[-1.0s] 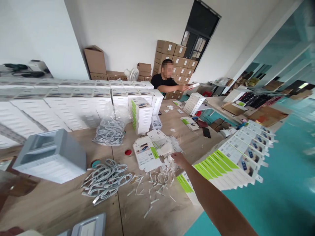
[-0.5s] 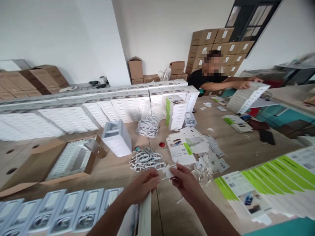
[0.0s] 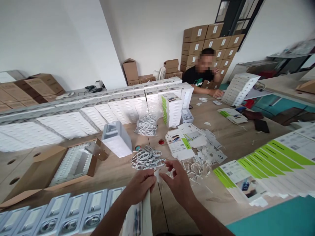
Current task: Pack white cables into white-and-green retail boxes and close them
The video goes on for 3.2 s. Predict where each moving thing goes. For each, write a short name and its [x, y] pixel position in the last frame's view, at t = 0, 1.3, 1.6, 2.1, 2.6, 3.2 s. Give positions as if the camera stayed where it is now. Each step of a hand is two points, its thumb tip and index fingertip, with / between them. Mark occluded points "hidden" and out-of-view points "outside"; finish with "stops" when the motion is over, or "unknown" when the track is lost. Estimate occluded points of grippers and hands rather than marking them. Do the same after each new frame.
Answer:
white-and-green retail box: [142, 216] [148, 214] [147, 213] [135, 210] [137, 212] [143, 209]
small white hang tab: [157, 175] hidden [159, 178] [152, 174] [154, 172] [167, 166]
left hand: [155, 177]/[152, 189] [157, 183]/[155, 190] [156, 182]/[153, 189] [148, 175]/[144, 184] [149, 174]/[146, 184] [152, 160]/[148, 171]
right hand: [162, 173]/[163, 166] [162, 180]/[161, 188] [164, 178]/[162, 185] [187, 175]/[184, 175] [188, 173]/[185, 172] [170, 167]/[169, 169]

